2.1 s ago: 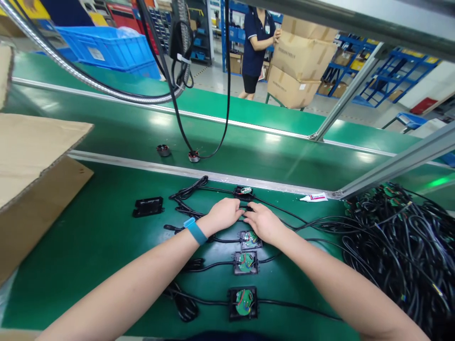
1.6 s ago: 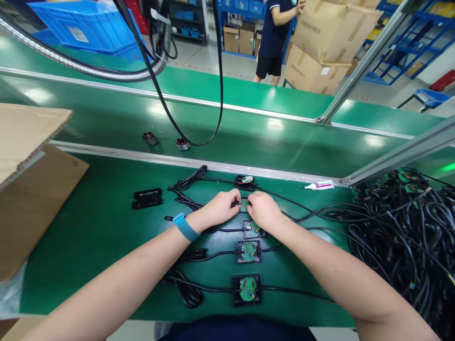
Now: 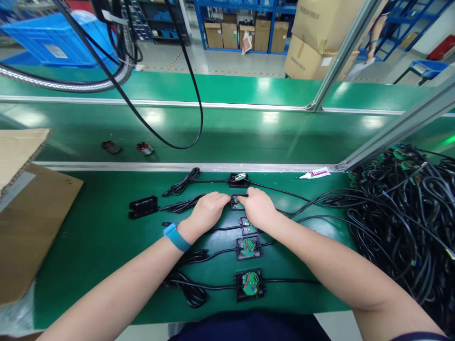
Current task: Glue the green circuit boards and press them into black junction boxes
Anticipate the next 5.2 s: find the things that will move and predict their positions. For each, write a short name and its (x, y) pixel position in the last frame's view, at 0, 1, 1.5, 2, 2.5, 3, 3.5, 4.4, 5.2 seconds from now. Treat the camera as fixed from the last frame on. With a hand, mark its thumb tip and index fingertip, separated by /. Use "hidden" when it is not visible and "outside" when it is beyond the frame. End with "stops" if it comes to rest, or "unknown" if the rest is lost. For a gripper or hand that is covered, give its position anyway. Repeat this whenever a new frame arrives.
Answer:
black junction box with green board and cables: (237, 202) (239, 201) (239, 203) (240, 207) (240, 205) (240, 205) (241, 205) (242, 204) (240, 211)
left hand: (226, 200)/(230, 205) (225, 208)/(229, 208) (225, 210)/(230, 207) (228, 212)/(232, 206) (238, 213)/(239, 201) (237, 213)/(238, 206) (238, 212)/(241, 205) (238, 213)/(238, 209) (228, 182)/(231, 170)
right hand: (247, 204)/(240, 201) (244, 206)/(237, 199) (235, 219)/(236, 204) (244, 219)/(243, 205) (244, 207)/(246, 206) (246, 206)/(248, 208) (249, 206)/(247, 209) (238, 218)/(245, 202) (255, 183)/(253, 183)

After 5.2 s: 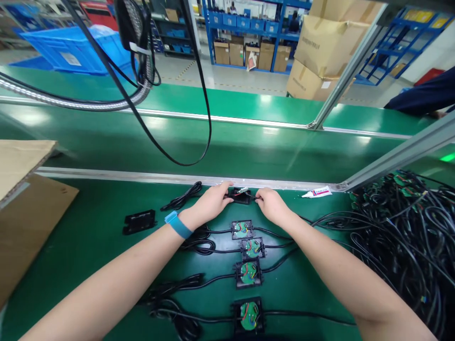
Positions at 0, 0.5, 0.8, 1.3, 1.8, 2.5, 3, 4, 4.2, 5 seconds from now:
left hand: (231, 198)/(234, 185) (236, 186)/(235, 187) (239, 190)/(232, 193) (238, 192)/(236, 188) (239, 198)/(236, 194) (239, 200)/(237, 195) (239, 200)/(237, 194) (230, 201)/(225, 205) stops
right hand: (258, 200)/(255, 199) (254, 199)/(253, 201) (255, 197)/(253, 199) (252, 198)/(252, 202) (254, 201)/(252, 210) (255, 202)/(255, 206) (254, 208)/(255, 210) (243, 211)/(245, 211) (244, 210)/(242, 207) (244, 209)/(236, 198)

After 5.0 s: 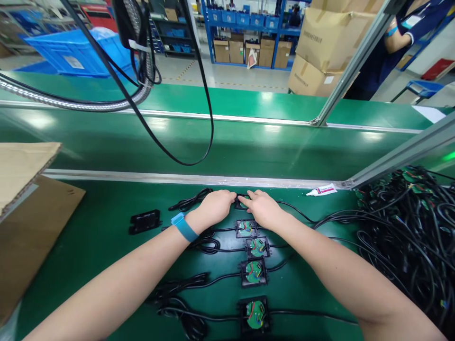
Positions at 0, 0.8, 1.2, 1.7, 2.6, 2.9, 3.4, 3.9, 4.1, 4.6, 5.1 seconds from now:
black junction box with green board and cables: (253, 272) (253, 272) (253, 272) (253, 272) (253, 268) (244, 292) (213, 289) hidden hidden hidden hidden
black junction box with green board and cables: (255, 314) (255, 314) (255, 314) (255, 314) (257, 284) (252, 292) (212, 266) (215, 151) (219, 145) (214, 143) (156, 141)
left hand: (232, 200)/(232, 204) (230, 204)/(231, 204) (232, 203)/(231, 203) (217, 322)/(220, 289) (220, 283)/(221, 288) (218, 288)/(217, 296) (176, 263)/(169, 271) (196, 151)/(196, 155) (198, 144)/(197, 148) (202, 151)/(198, 143) (206, 180)/(200, 173)
right hand: (248, 209)/(239, 198) (248, 211)/(243, 200) (249, 208)/(245, 197) (302, 307)/(300, 286) (299, 273)/(293, 271) (311, 295)/(303, 295) (401, 268)/(397, 240) (288, 140)/(282, 141) (293, 131)/(289, 130) (313, 164)/(307, 162) (327, 195)/(327, 194)

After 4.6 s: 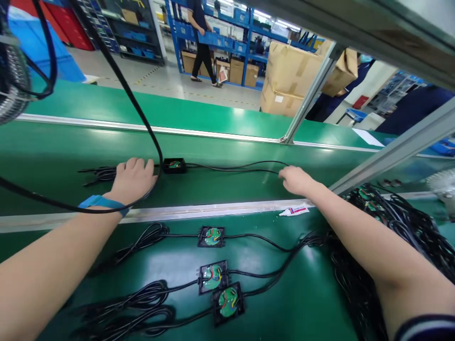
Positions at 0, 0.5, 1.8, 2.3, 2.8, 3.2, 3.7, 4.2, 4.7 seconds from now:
black junction box with green board and cables: (212, 237) (212, 237) (213, 289) (206, 316) outside (189, 323) (185, 184) (181, 184) (1, 214)
black junction box with green board and cables: (213, 277) (213, 277) hidden (217, 285) (215, 294) (204, 260) (186, 170) hidden hidden
black junction box with green board and cables: (228, 302) (228, 302) (228, 302) (228, 302) (237, 307) (228, 274) (202, 175) hidden hidden
black junction box with green board and cables: (174, 166) (92, 163) stops
white glue tube: (294, 210) (296, 208) (312, 222) stops
left hand: (157, 176)/(151, 166) (158, 218)/(152, 207) (172, 298)/(175, 283) (157, 328)/outside (155, 326)/(170, 308) (145, 285)/(154, 277) (154, 183)/(159, 181) (154, 192)/(138, 165) unknown
right hand: (286, 184)/(280, 183) (302, 216)/(301, 214) (279, 285)/(287, 284) (288, 294)/(291, 288) (308, 292)/(316, 294) (327, 244)/(321, 239) (278, 151)/(274, 149) (260, 168)/(256, 174) (194, 292)/(188, 286)

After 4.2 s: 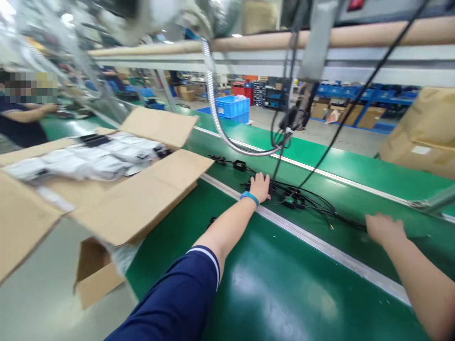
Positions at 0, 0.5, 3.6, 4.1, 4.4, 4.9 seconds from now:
black junction box with green board and cables: (291, 200) (234, 187) stops
white wrapping bag: hidden hidden (301, 292) (329, 280) (384, 311) outside
white wrapped packet of housings: hidden hidden (256, 290) (271, 295) (272, 312) (267, 267)
left hand: (270, 197)/(270, 177) outside (247, 340)/(260, 321) (277, 277)/(274, 288) (292, 281)/(282, 302) (278, 280)/(275, 268)
right hand: (373, 221)/(362, 225) (280, 286)/(274, 278) (303, 292)/(305, 291) (352, 255)/(344, 264) outside/(447, 306) unknown

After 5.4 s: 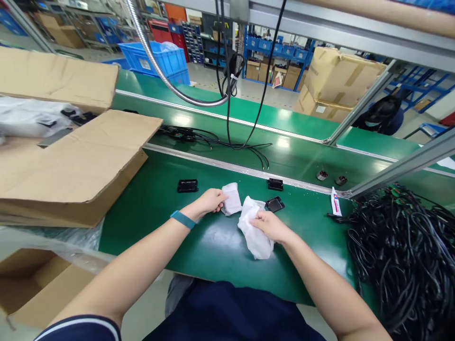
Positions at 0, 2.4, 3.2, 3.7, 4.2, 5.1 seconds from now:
white wrapping bag: (256, 230) (163, 288) hidden hidden hidden hidden
white wrapped packet of housings: (230, 199) (149, 239) hidden hidden hidden hidden
empty black plastic housing: hidden (219, 235) (219, 235) (219, 235) (219, 235) (256, 236)
left hand: (231, 196)/(223, 202) (136, 317)/(160, 302) unknown
right hand: (246, 222)/(255, 227) (183, 283)/(168, 283) (177, 276)/(167, 268) (268, 243)/(263, 231) (274, 198)/(273, 197) (261, 229)/(258, 228)

